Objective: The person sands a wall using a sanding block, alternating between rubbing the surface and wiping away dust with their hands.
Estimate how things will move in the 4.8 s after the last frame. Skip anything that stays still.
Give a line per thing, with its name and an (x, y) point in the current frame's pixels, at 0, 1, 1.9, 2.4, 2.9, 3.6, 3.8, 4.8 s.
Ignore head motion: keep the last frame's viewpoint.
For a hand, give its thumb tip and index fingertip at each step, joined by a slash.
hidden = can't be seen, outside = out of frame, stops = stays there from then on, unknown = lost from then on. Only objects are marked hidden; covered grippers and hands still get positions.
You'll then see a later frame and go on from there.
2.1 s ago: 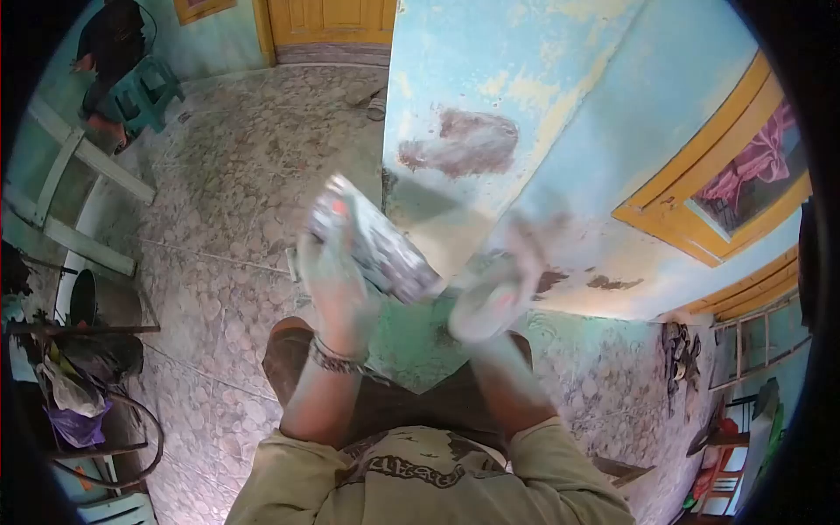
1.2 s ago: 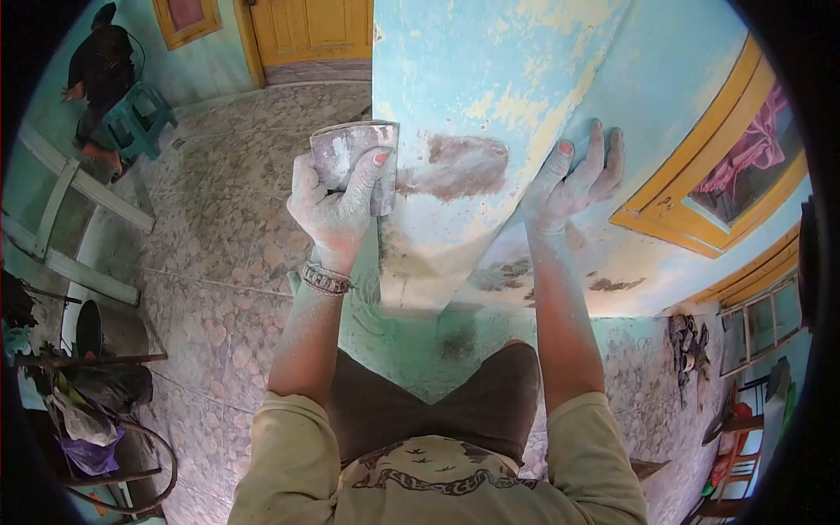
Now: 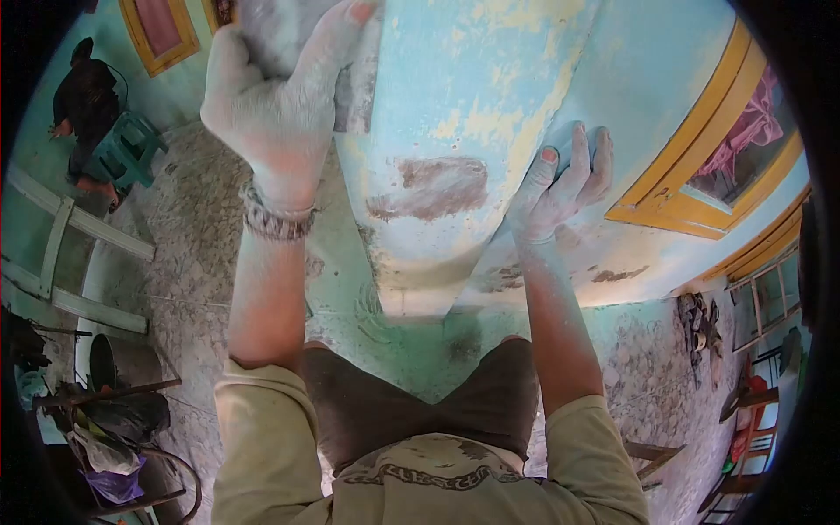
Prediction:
folded grey sandpaper: (308, 46) (309, 155) (325, 51) (335, 142) (351, 193) (361, 205) (344, 150) (332, 189)
left hand: (337, 51)/(288, 59) (341, 113)/(291, 115) (353, 63)/(300, 54) (373, 120)/(321, 119) (378, 163)/(339, 162) (396, 177)/(351, 177) (380, 140)/(335, 140) (360, 176)/(330, 178)

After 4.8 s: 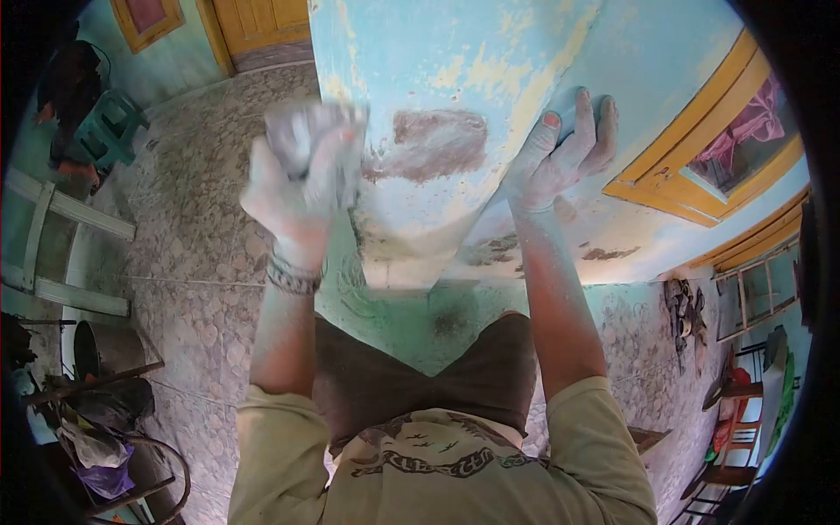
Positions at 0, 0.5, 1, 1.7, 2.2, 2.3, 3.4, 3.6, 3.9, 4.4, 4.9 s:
folded grey sandpaper: (315, 144) (305, 141) (344, 228) (341, 223) (388, 295) (409, 303) (466, 311) (467, 313) (491, 311) (539, 299) (518, 314)
left hand: (346, 129)/(313, 133) (331, 132)/(307, 129) (356, 205)/(335, 201) (355, 209)/(329, 206) (398, 286)/(387, 284) (409, 305)/(403, 300) (377, 223)/(330, 183) (382, 223)/(333, 184) (369, 230)/(318, 193) (450, 336)/(439, 332) (378, 322)/(363, 307)
right hand: (556, 117)/(584, 91) (549, 119)/(582, 93) (550, 120)/(582, 95) (549, 120)/(578, 94) (535, 130)/(577, 105) (533, 129)/(572, 103) (480, 303)/(472, 293) (482, 303)/(474, 295) (506, 303)/(499, 299) (557, 290)/(551, 282) (534, 306)/(526, 295)

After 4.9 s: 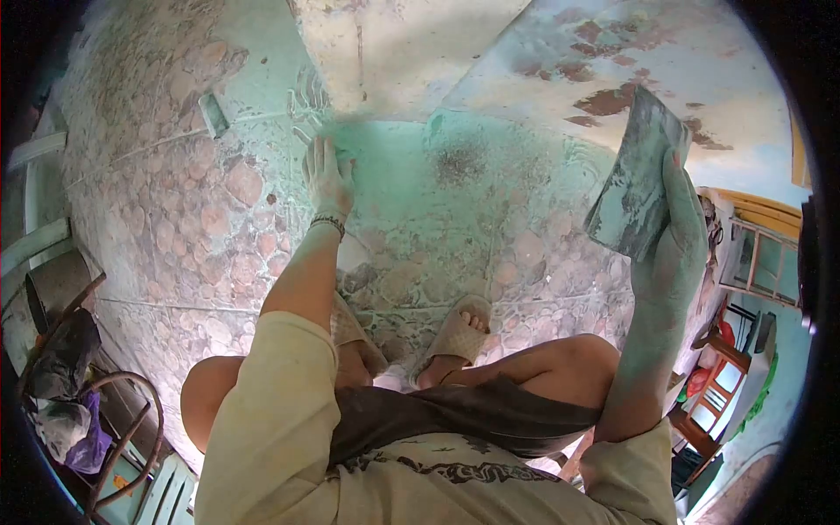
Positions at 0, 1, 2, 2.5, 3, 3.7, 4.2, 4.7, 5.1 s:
folded grey sandpaper: (637, 175) (629, 162) (605, 134) (591, 133) (574, 117) (586, 122) (597, 124) (585, 111) (595, 112)
left hand: (350, 160)/(325, 137) (291, 86)/(268, 73) (316, 126)/(301, 103) (319, 127)/(318, 115) (220, 8)/(230, 5) unknown
right hand: (676, 170)/(656, 143) (661, 147)/(642, 136) (634, 120)/(619, 110) (628, 113)/(604, 100) (607, 100)/(583, 91) (620, 101)/(594, 101) (632, 114)/(608, 105) (618, 92)/(590, 81) (629, 94)/(603, 97)

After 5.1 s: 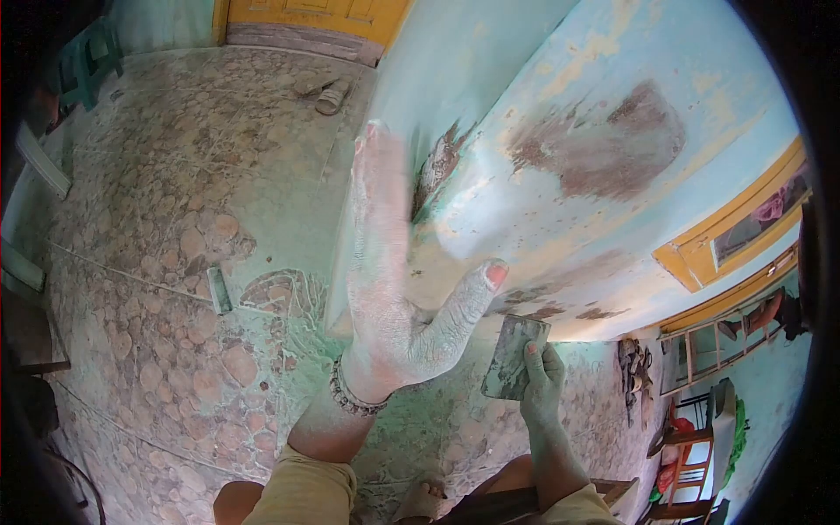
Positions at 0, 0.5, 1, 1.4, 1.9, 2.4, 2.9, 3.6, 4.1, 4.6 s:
folded grey sandpaper: (514, 357) (514, 359) (510, 359) (513, 359) (506, 352) (507, 353) (510, 357) (508, 362) (479, 344) (487, 343)
left hand: (493, 263)/(406, 142) (496, 268)/(424, 138) (503, 276)/(426, 133) (432, 283)/(374, 207) (371, 298)/(353, 266) (366, 298)/(346, 277) (378, 301)/(346, 273) (371, 301)/(349, 277) (364, 300)/(345, 279) (368, 299)/(353, 278)
right hand: (533, 344)/(519, 346) (533, 346)/(519, 346) (530, 346)/(515, 345) (532, 348)/(519, 345) (529, 343)/(516, 336) (531, 346)/(521, 330) (533, 349)/(523, 336) (531, 358)/(525, 338) (499, 344)/(494, 333) (506, 342)/(501, 332)

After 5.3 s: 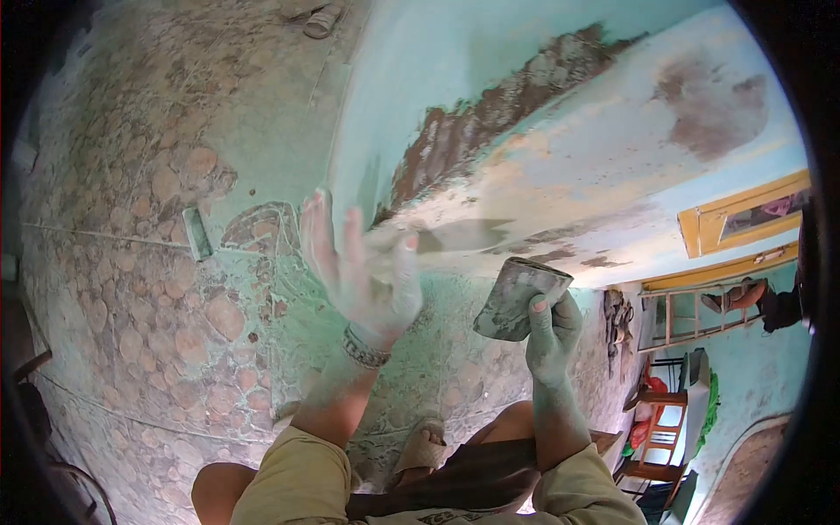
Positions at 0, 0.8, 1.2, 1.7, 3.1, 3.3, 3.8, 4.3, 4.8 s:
folded grey sandpaper: (520, 299) (560, 332) (554, 343) (628, 223) (615, 197) (634, 209) (613, 213) (639, 203) (598, 228)
left hand: (416, 238)/(384, 200) (467, 231)/(470, 193) (468, 260)/(485, 251) (561, 296)/(599, 267) (561, 273)/(607, 202) (563, 270)/(608, 220) (556, 273)/(587, 236) (552, 273)/(564, 242) (531, 268)/(537, 234)
right hand: (541, 302)/(531, 295) (578, 328)/(564, 323) (566, 342)/(558, 337) (635, 232)/(631, 225) (603, 184)/(611, 190) (624, 189)/(635, 200) (612, 182)/(625, 191) (627, 190)/(646, 192) (589, 193)/(617, 190)

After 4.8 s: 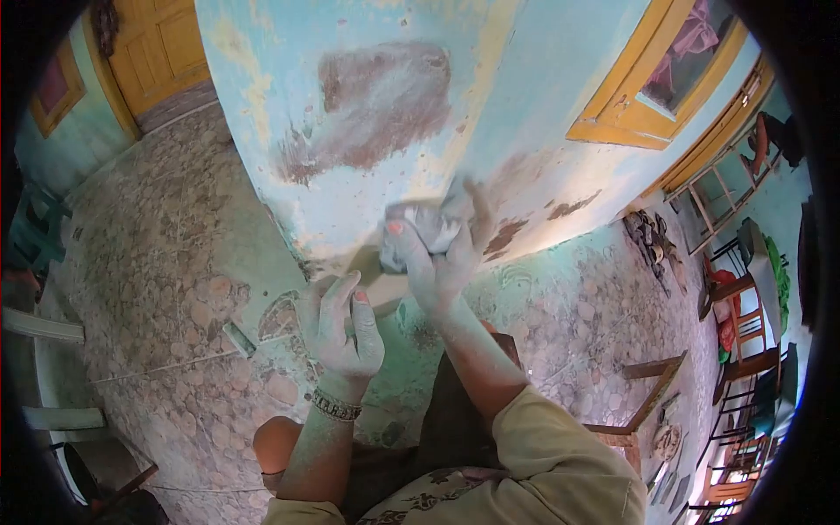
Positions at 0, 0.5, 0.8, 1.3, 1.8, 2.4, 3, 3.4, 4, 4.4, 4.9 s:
folded grey sandpaper: (423, 234) (420, 208) (413, 202) (412, 241) (421, 207) (415, 199) (406, 233) (394, 229) (406, 230) (390, 222) (392, 215)
left hand: (361, 296)/(355, 275) (406, 295)/(382, 249) (424, 307)/(387, 253) (408, 312)/(361, 259) (423, 310)/(381, 257) (410, 318)/(383, 271) (380, 290)/(378, 271) (376, 257)/(394, 252) (388, 260)/(403, 255) (374, 254)/(389, 247) (368, 258)/(377, 249)
right hand: (391, 219)/(434, 189) (385, 218)/(428, 186) (382, 208)/(426, 185) (383, 232)/(422, 210) (392, 206)/(434, 183) (390, 207)/(432, 189) (388, 233)/(415, 212) (368, 214)/(388, 201) (376, 215)/(401, 207) (363, 206)/(388, 197) (360, 200)/(379, 201)

